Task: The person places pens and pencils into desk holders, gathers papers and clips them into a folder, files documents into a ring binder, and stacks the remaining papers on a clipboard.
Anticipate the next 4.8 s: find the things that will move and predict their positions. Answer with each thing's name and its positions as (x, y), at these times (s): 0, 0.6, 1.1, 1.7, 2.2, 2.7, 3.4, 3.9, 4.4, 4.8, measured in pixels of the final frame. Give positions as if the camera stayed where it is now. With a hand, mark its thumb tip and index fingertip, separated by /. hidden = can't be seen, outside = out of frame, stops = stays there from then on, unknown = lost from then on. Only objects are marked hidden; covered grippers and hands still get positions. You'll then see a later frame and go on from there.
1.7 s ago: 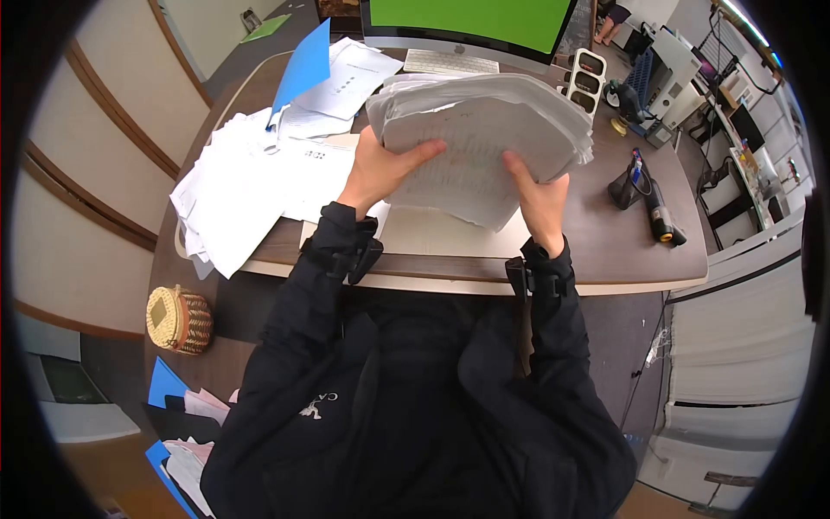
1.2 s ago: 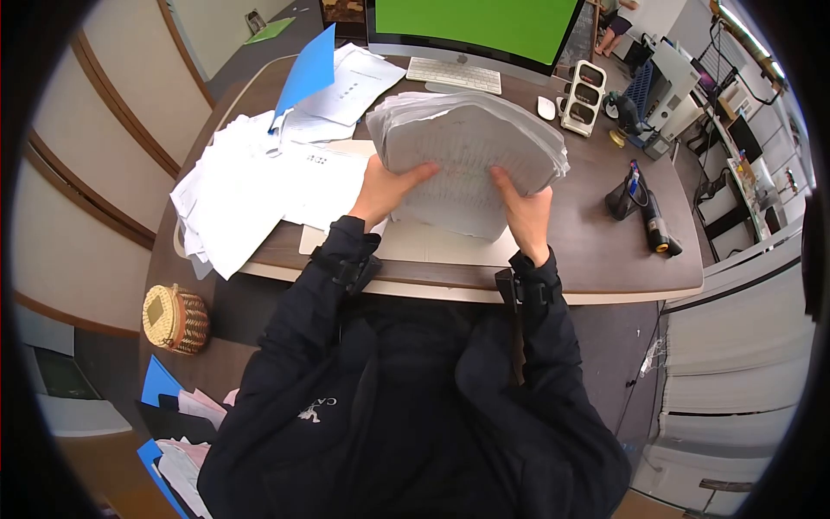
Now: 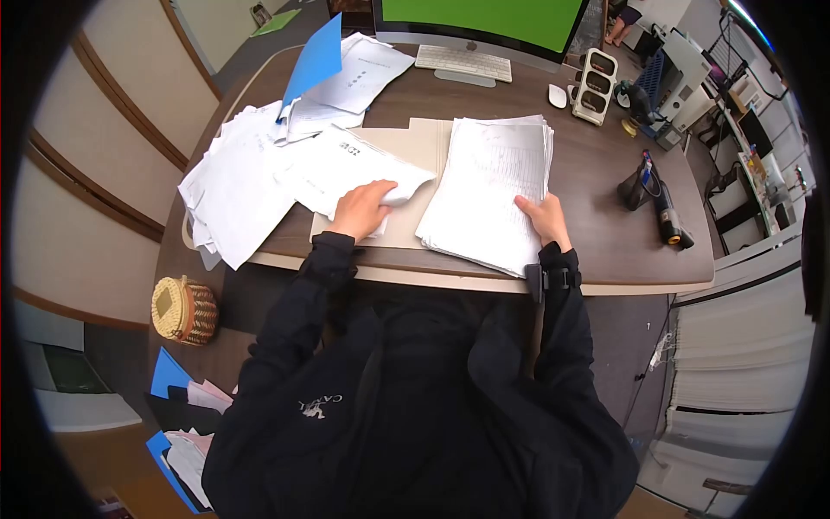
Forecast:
thick stack of white papers: (492, 192) (496, 192) (481, 188) (459, 147) (460, 157) (465, 141) (471, 142) (525, 170) (512, 192) (492, 212)
white document with black logo: (348, 173) (484, 198) (476, 201) (456, 162) (457, 172) (464, 157) (466, 155) (528, 170) (512, 192) (493, 212)
gray clipboard folder with beige lining: (418, 208) (418, 208) (418, 208) (418, 208) (418, 208) (418, 208) (418, 208) (418, 208) (436, 187) (422, 181)
left hand: (387, 205)/(389, 181) (480, 253)/(496, 236) (444, 190)/(420, 149) (426, 139)/(395, 108) (422, 155)/(404, 134) (428, 184)/(419, 172) (435, 192)/(426, 181) (404, 166)/(408, 154) (422, 209)/(429, 179) (459, 206)/(464, 170)
right hand: (518, 199)/(521, 193) (525, 204)/(517, 191) (520, 200)/(511, 188) (495, 165)/(502, 151) (507, 158)/(511, 149) (488, 173)/(488, 168) (493, 182)/(492, 177) (551, 193)/(549, 192) (541, 212)/(543, 216) (522, 224)/(527, 213)

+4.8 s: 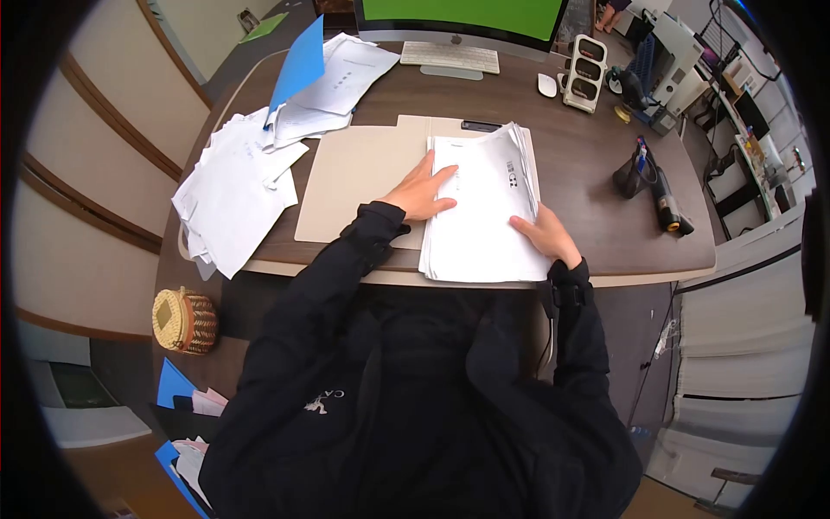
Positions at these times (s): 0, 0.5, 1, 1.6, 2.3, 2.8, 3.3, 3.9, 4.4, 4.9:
thick stack of white papers: (482, 208) (469, 208) (470, 206) (469, 206) (466, 208) (463, 208) (466, 209) (465, 208) (464, 207) (466, 198)
white document with black logo: (482, 208) (469, 208) (470, 206) (469, 206) (463, 209) (461, 210) (463, 212) (463, 211) (463, 208) (465, 199)
left hand: (449, 203)/(452, 166) (437, 176)/(428, 151) (408, 234)/(409, 219) (408, 231)/(410, 216) (405, 219)/(411, 209) (400, 215)/(420, 182) (398, 218)/(412, 186) (432, 146)/(438, 127) (457, 147)/(455, 138) (484, 134)/(488, 124)
right hand: (514, 219)/(519, 207) (503, 202)/(514, 191) (507, 197)/(514, 191) (511, 196)/(515, 190) (501, 203)/(506, 194) (498, 199)/(503, 195) (504, 197)/(516, 190) (512, 174)/(521, 170) (504, 162)/(512, 145) (504, 158)/(515, 143)

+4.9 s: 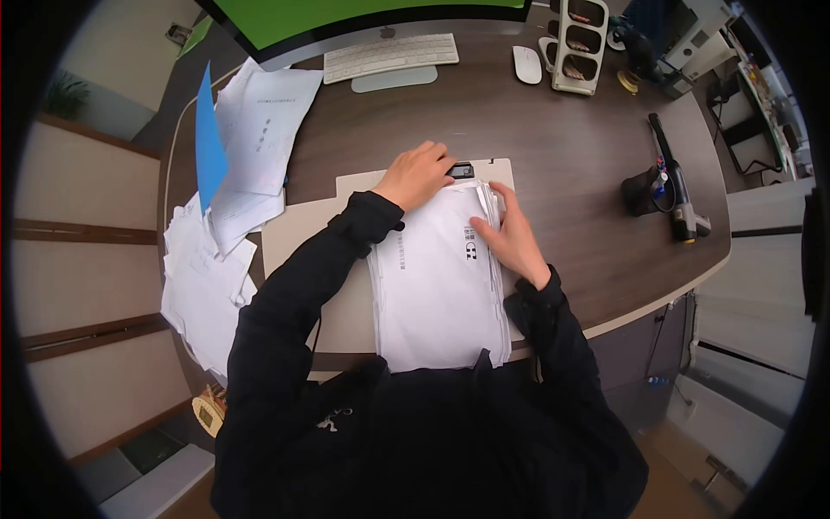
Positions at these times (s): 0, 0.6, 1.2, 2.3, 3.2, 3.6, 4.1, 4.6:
thick stack of white papers: (438, 272) (443, 256) (446, 256) (450, 259) (444, 260) (452, 261) (446, 251) (445, 245)
white document with black logo: (438, 275) (443, 256) (447, 256) (453, 259) (448, 259) (455, 261) (446, 251) (445, 245)
gray clipboard folder with beige lining: (361, 275) (361, 275) (361, 275) (361, 275) (361, 275) (379, 270) (376, 259) (375, 250)
left hand: (449, 180)/(453, 161) (441, 170)/(452, 161) (442, 169)/(448, 163) (443, 174)/(444, 170) (343, 269)/(343, 249) (396, 296)/(392, 263) (392, 286)/(391, 256) (386, 268)/(376, 251)
right hand: (477, 221)/(491, 187) (484, 196)/(489, 184) (484, 184)/(488, 180) (494, 191)/(498, 166) (522, 253)/(533, 247) (511, 245)/(527, 248) (494, 260)/(516, 238) (496, 260)/(515, 238)

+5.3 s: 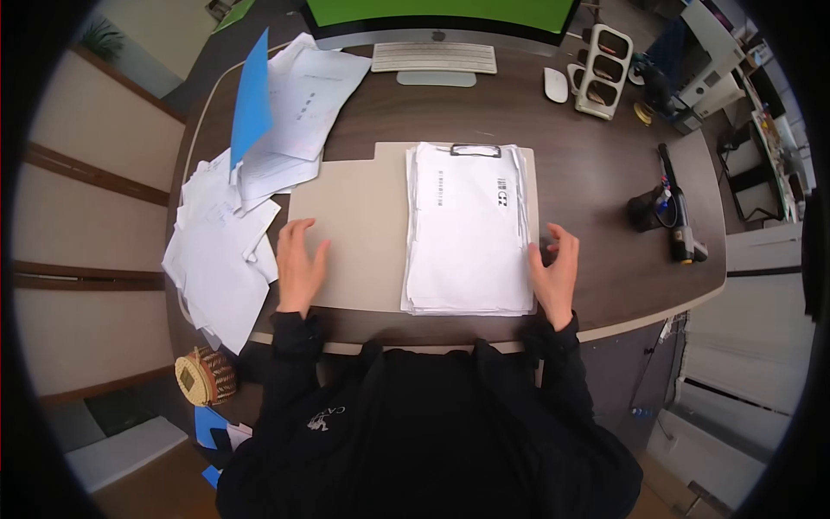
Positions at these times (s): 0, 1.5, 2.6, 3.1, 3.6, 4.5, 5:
gray clipboard folder with beige lining: (397, 231) (465, 246) (463, 145) (421, 93) stops
blue binder: (250, 104) (250, 104) (250, 104) (224, 123) (222, 111) (238, 119) (329, 204)
printed documents with title page: (309, 103) (309, 103) (309, 103) (309, 103) (309, 103) (283, 91) (413, 169)
loose white printed sheets: (278, 173) (278, 173) (278, 173) (278, 173) (278, 173) (257, 173) (364, 68)
left hand: (324, 242)/(314, 223) (408, 260)/(403, 223) (402, 173)/(399, 149) (248, 147)/(217, 124) (238, 155)/(221, 152) (226, 191)/(210, 172) (307, 268)/(286, 244)
right hand: (531, 248)/(549, 228) (511, 258)/(519, 242) (512, 145)/(526, 139) (463, 203)/(462, 193) (459, 208)/(458, 205) (460, 208)/(459, 205) (462, 224)/(461, 191)

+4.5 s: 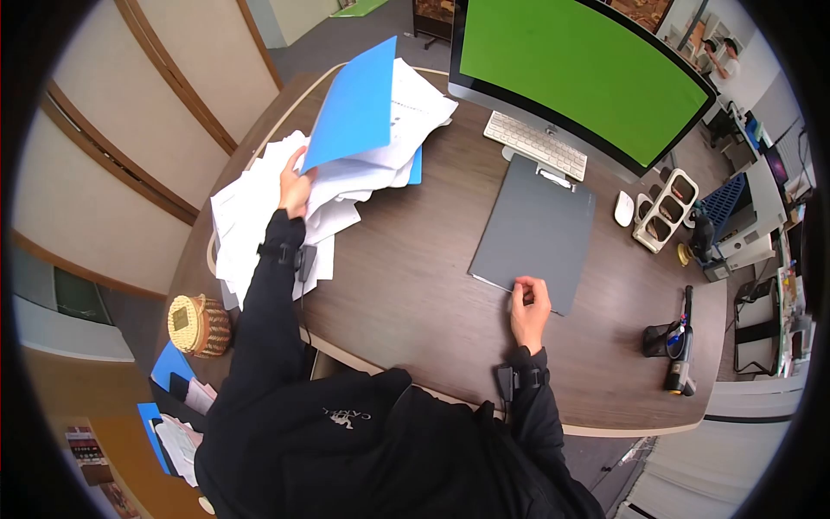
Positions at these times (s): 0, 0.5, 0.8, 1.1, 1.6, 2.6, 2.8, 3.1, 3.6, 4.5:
blue binder: (353, 114) (423, 239) (507, 294) (407, 243) (396, 269) (368, 277) stops
printed documents with title page: (412, 114) (502, 238) (579, 291) (536, 302) (539, 293) (567, 299) (566, 305) (543, 295) (518, 293) (472, 259)
handwritten sheet: hidden hidden hidden (451, 266) (445, 273) (460, 268) (454, 271) (457, 272) (455, 266) (414, 379)
loose white printed sheets: (363, 175) (523, 146) (564, 211) (550, 230) (527, 253) stops
left hand: (316, 173)/(308, 147) (375, 281)/(363, 251) (430, 322)/(430, 290) (389, 305)/(384, 284) (388, 306)/(400, 286) (450, 320)/(448, 286) (444, 315)/(440, 282) (452, 326)/(456, 301) (448, 320)/(455, 301) (401, 281)/(409, 278)
right hand: (520, 286)/(520, 283) (532, 300)/(534, 273) (531, 333)/(557, 312) (539, 343)/(563, 319) (544, 338)/(566, 318) (585, 343)/(582, 327) (584, 342)/(581, 326) (564, 339)/(565, 332) (537, 338)/(542, 333) (530, 340)/(536, 331)

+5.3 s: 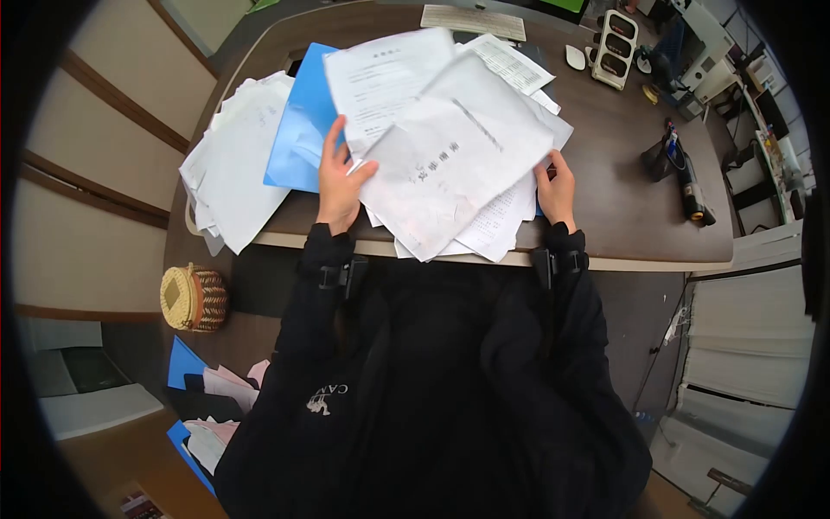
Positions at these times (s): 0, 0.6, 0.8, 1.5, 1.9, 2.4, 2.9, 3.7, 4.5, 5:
printed documents with title page: (447, 156) (462, 167) (435, 118) (444, 119) (508, 152) (510, 196) (506, 128) (480, 116) (333, 133) (339, 143)
handwritten sheet: (428, 255) (428, 255) (428, 255) (428, 255) (428, 255) (428, 255) (428, 255) (428, 255) (450, 205) (482, 174)
left hand: (376, 166)/(347, 121) (390, 158)/(391, 148) (372, 144)/(376, 143) (384, 149)/(373, 127) (436, 181)/(435, 145) (457, 196)/(456, 141) (432, 127)/(423, 105) (403, 134)/(387, 107) (381, 183)/(389, 145) (388, 156)/(380, 138)
right hand: (537, 166)/(538, 151) (538, 167)/(540, 156) (537, 165)/(537, 154) (543, 162)/(553, 150) (557, 165)/(555, 154) (578, 198)/(558, 163) (535, 182)/(546, 157) (529, 183)/(538, 160) (493, 198)/(504, 183) (534, 178)/(534, 173)

